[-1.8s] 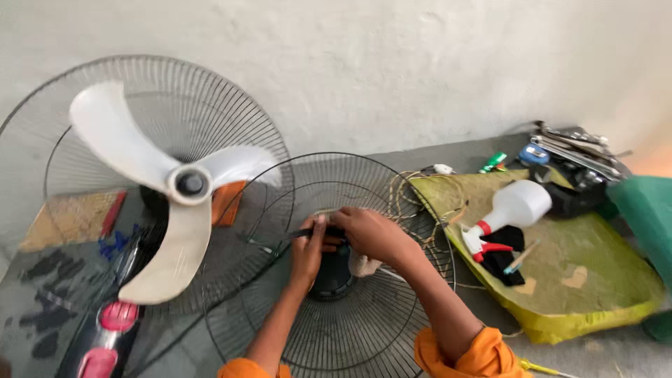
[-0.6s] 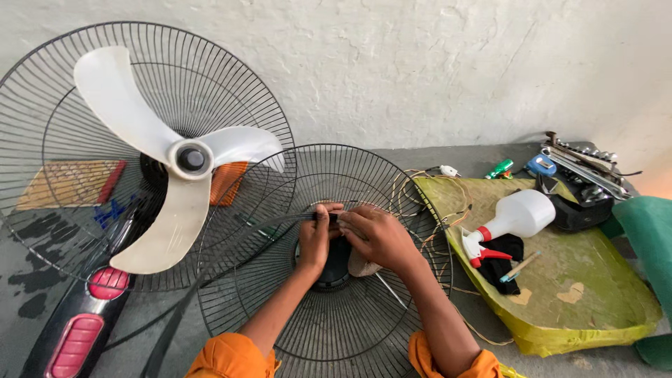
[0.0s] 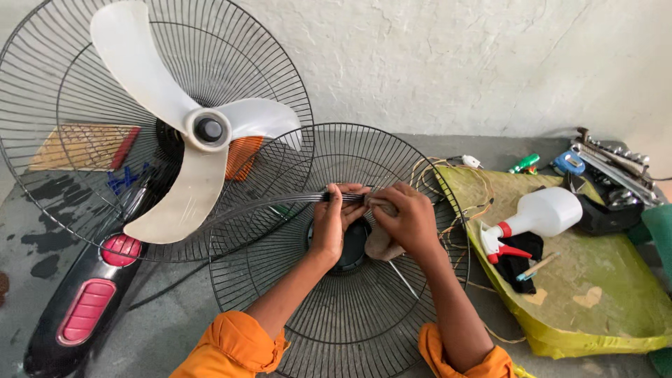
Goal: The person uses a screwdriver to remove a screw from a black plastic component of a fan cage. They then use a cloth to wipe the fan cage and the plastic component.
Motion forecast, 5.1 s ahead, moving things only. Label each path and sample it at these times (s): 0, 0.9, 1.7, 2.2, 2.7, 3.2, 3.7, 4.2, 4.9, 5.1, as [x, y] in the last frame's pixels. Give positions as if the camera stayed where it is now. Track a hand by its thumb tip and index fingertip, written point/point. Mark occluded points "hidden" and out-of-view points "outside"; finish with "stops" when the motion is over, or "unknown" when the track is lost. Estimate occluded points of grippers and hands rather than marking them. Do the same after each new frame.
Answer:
black plastic fan rim strip: [215, 220] [174, 224] [177, 240] [211, 242] [250, 244] [246, 252] [327, 221] [554, 116] [603, 174] [612, 94]
gray-brown cloth: [382, 242] [383, 240] [380, 245] [383, 252] [384, 255] [388, 257] [382, 250] stops
left hand: [331, 186]/[357, 189] [342, 185]/[360, 193] [337, 184]/[355, 196] [349, 192]/[358, 203] [359, 211]/[361, 204] [357, 204]/[362, 201] [358, 193]/[358, 198] [373, 212]/[370, 202] [363, 216]/[353, 216] [370, 218]/[358, 219]
right hand: [374, 209]/[376, 197] [381, 206]/[379, 190] [369, 220]/[361, 205] [373, 224]/[365, 213] [372, 227]/[364, 215] [364, 231]/[363, 209] [372, 217]/[365, 208] [386, 210]/[356, 191] [372, 207]/[366, 183] [376, 202]/[368, 177]

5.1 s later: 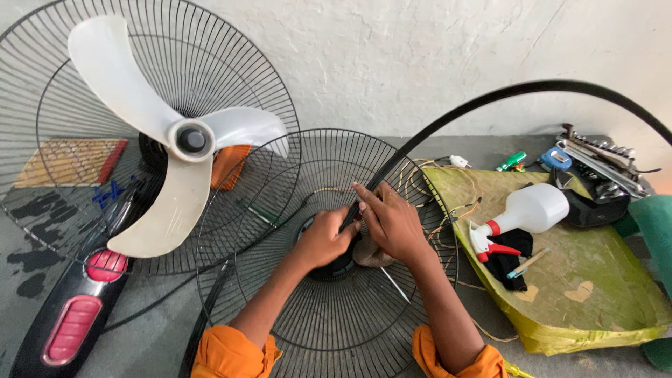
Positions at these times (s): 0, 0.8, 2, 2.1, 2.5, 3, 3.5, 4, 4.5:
black plastic fan rim strip: [588, 89] [597, 80] [618, 121] [635, 130] [650, 174] [620, 231] [621, 242] [619, 218] [606, 170]
gray-brown cloth: [371, 252] [378, 236] [392, 230] [394, 230] [406, 220] [408, 215] [400, 229] [393, 240] [392, 235]
left hand: [360, 224]/[349, 225] [369, 227]/[350, 234] [370, 238]/[374, 237] [371, 241]/[375, 240] [373, 248]/[375, 248] [347, 233]/[348, 231] [357, 236]/[352, 214] [362, 231]/[354, 246] [362, 233]/[352, 250]
right hand: [364, 207]/[355, 182] [373, 198]/[422, 157] [395, 186]/[434, 160] [402, 182]/[443, 159] [423, 178]/[460, 163] [436, 175]/[458, 165] [412, 183]/[422, 171] [382, 195]/[397, 173] [389, 187]/[436, 160]

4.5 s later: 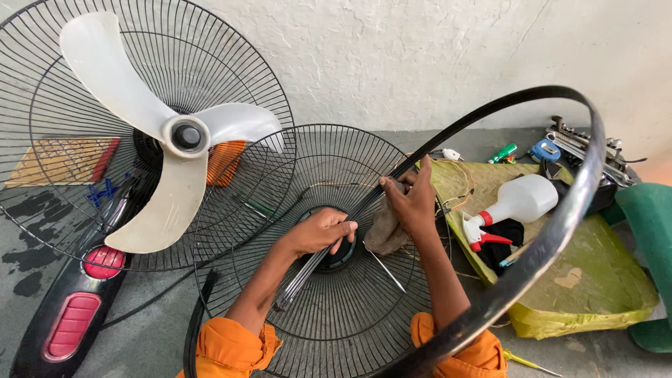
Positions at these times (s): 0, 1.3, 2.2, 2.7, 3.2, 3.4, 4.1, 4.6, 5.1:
black plastic fan rim strip: [593, 158] [371, 62] [432, 22] [431, 68] [473, 65] [468, 71] [486, 135] [454, 148] [445, 157]
gray-brown cloth: [386, 227] [392, 232] [400, 220] [398, 219] [399, 216] [400, 219] [415, 209] [409, 211] [416, 208]
left hand: [357, 225]/[347, 242] [368, 228]/[368, 213] [358, 260]/[346, 248] [381, 264]/[383, 246] [387, 244]/[378, 253] [387, 243]/[380, 250] [359, 266]/[356, 263] [377, 237]/[381, 247] [348, 253]/[349, 266]
right hand: [382, 180]/[429, 152] [383, 187]/[401, 157] [410, 172]/[456, 146] [418, 169]/[441, 149] [423, 168]/[437, 153] [422, 168]/[438, 153] [446, 163]/[474, 153] [427, 167]/[454, 151] [439, 164]/[472, 154]

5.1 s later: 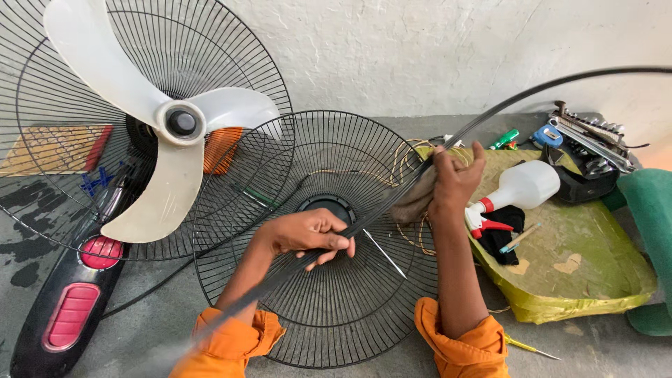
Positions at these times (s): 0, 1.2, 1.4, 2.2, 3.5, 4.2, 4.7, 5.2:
black plastic fan rim strip: [446, 145] [414, 182] [406, 190] [386, 204] [388, 237] [372, 251] [376, 262] [373, 263]
gray-brown cloth: [416, 197] [412, 201] [412, 202] [399, 214] [406, 209] [396, 223] [401, 214] [387, 227]
left hand: [347, 243]/[348, 256] [373, 266]/[357, 272] [366, 278]/[355, 276] [375, 259]/[362, 256] [375, 301]/[363, 294] [379, 249]/[364, 255] [376, 288]/[363, 287] [375, 221]/[373, 221]
right hand: [439, 152]/[473, 142] [430, 158]/[444, 142] [426, 159]/[438, 146] [393, 172]/[397, 158] [409, 165]/[409, 161] [383, 186]/[383, 184] [402, 169]/[405, 167] [372, 192]/[373, 188]

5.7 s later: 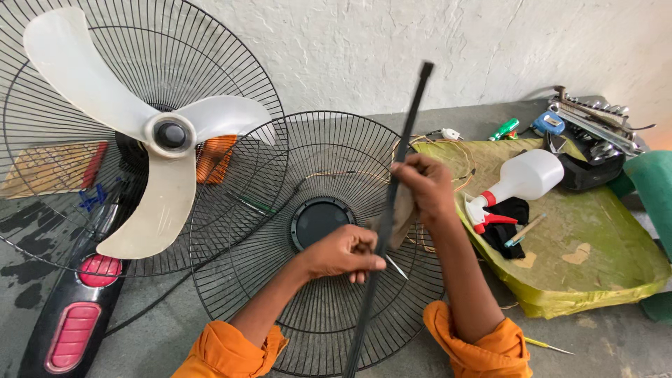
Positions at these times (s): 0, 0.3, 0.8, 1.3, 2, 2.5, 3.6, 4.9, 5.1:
black plastic fan rim strip: [373, 283] [376, 293] [362, 296] [351, 297] [329, 293] [312, 301] [359, 195] [479, 161] [477, 161]
gray-brown cloth: [401, 215] [407, 209] [385, 231] [402, 211] [397, 212] [400, 203] [394, 226] [387, 225] [387, 225]
left hand: [383, 264]/[371, 263] [385, 275]/[374, 271] [370, 229]/[358, 230] [372, 263]/[353, 252] [359, 236]/[367, 214] [359, 221]/[360, 221] [353, 207]/[343, 194] [332, 200]/[335, 199] [333, 200]/[336, 199]
right hand: [396, 168]/[398, 167] [406, 163]/[406, 160] [366, 195]/[370, 194] [409, 159]/[412, 167] [395, 165]/[414, 156] [417, 159]/[419, 150] [378, 184]/[382, 173] [405, 161]/[410, 140] [405, 162]/[407, 145]

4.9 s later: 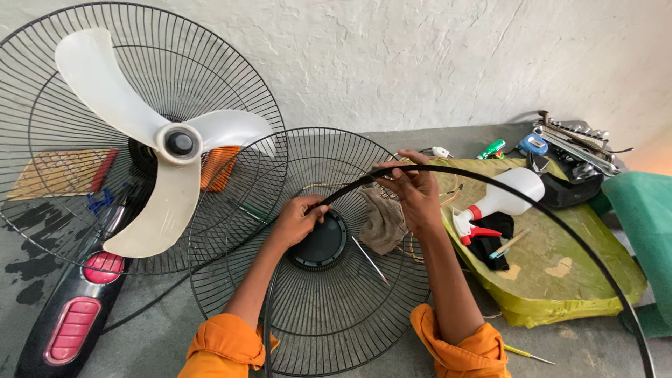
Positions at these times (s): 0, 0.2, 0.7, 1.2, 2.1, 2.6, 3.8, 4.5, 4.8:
black plastic fan rim strip: [462, 173] [460, 173] [455, 173] [454, 170] [443, 168] [434, 164] [530, 96] [543, 144] [550, 152]
left hand: [327, 207]/[329, 207] [327, 207]/[330, 206] [332, 212]/[331, 206] [335, 217]/[336, 210] [348, 216]/[343, 202] [347, 214]/[341, 205] [342, 226]/[355, 192] [354, 235]/[368, 219] [354, 231]/[367, 224]
right hand: [394, 171]/[399, 152] [394, 172]/[396, 157] [385, 178]/[389, 170] [385, 182]/[395, 171] [355, 212]/[357, 201] [360, 203]/[357, 197] [420, 170]/[417, 172] [451, 169]/[429, 158] [455, 168]/[430, 162]

